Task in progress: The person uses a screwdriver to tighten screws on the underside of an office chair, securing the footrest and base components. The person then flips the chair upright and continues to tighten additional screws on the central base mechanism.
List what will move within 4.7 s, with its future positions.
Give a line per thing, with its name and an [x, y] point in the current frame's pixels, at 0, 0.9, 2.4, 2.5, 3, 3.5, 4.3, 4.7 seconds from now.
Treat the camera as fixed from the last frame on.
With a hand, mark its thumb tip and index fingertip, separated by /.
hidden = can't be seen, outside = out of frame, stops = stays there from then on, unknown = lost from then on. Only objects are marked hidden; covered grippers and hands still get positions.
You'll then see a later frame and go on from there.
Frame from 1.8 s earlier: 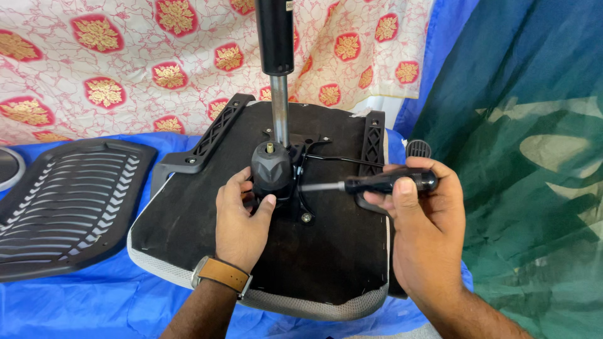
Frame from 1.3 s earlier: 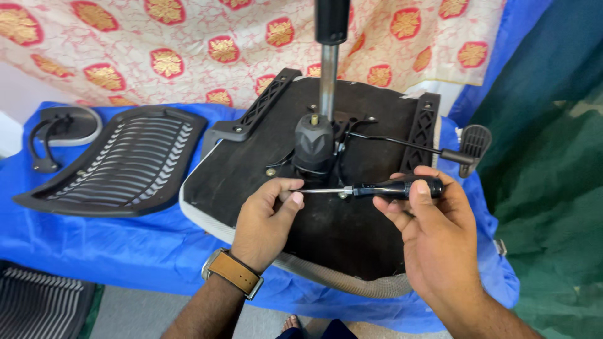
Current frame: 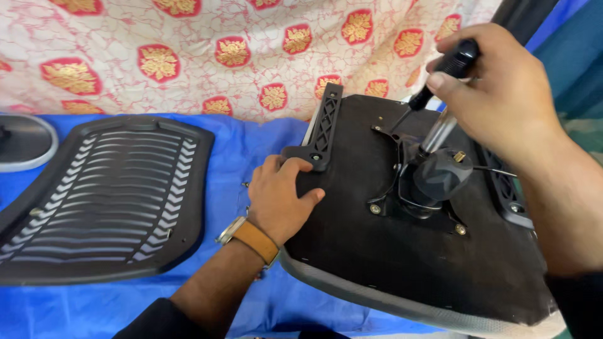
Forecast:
black-handled screwdriver: [435, 83] [397, 94] [396, 93] [392, 91] [396, 92] [385, 101] [396, 106] [384, 101]
office chair seat with armrests and base: [415, 207] [380, 196] [381, 185] [381, 185] [386, 189] [387, 186] [385, 185] [390, 189]
left hand: [319, 195]/[307, 170] [322, 187]/[309, 146] [321, 178]/[307, 142] [320, 175]/[304, 141] [319, 170]/[303, 143] stops
right hand: [435, 79]/[451, 45] [402, 75]/[414, 57] [412, 89]/[412, 74] [407, 86]/[401, 74] [402, 83]/[418, 78] [393, 105]/[398, 93] [408, 105]/[415, 98] [392, 100]/[400, 92]

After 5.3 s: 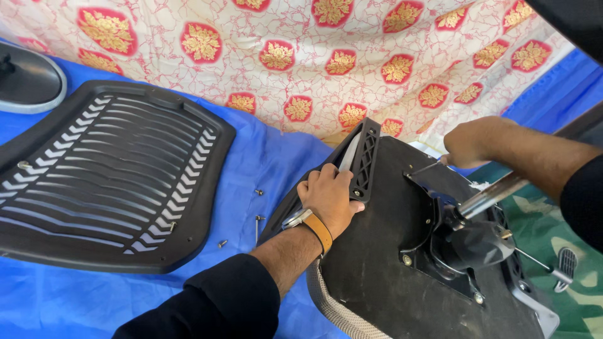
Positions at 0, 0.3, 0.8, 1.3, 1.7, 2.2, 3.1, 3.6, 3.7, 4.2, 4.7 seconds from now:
black-handled screwdriver: [444, 161] [447, 171] [438, 275] [440, 329] outside outside outside outside outside [279, 303] [231, 229]
office chair seat with armrests and base: [429, 240] [428, 244] [439, 252] [448, 256] [442, 259] [446, 265] stops
left hand: [360, 207]/[351, 177] [361, 207]/[349, 174] [350, 211]/[328, 167] [332, 271]/[306, 243] [330, 318]/[303, 288] outside outside [356, 335]/[373, 338] outside [287, 318]/[290, 319] [228, 253]/[223, 235]
right hand: [445, 164]/[462, 155] [444, 181]/[466, 177] [440, 294]/[451, 283] outside/[445, 324] outside outside outside outside outside outside outside/[269, 338]

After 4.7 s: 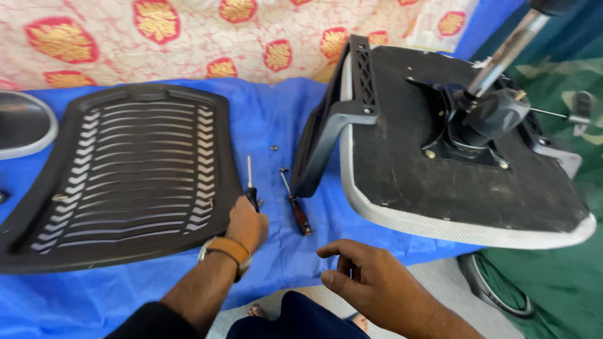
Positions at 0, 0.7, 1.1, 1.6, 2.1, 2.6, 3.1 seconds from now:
black-handled screwdriver: [252, 193] [258, 176] [263, 182] stops
red-handled screwdriver: [296, 205] [296, 205] [296, 205] [279, 201] [262, 198] [240, 204] [231, 196]
left hand: [258, 213]/[247, 201] [272, 206]/[258, 180] [234, 239]/[231, 228] [185, 256]/[186, 226] [189, 255]/[187, 227] [192, 256]/[187, 225] [239, 228]/[239, 216]
right hand: [319, 277]/[318, 255] [301, 269]/[302, 260] [278, 247]/[281, 218] [279, 232]/[277, 215] [258, 227]/[258, 211] [250, 239]/[246, 216] [315, 171]/[308, 164]

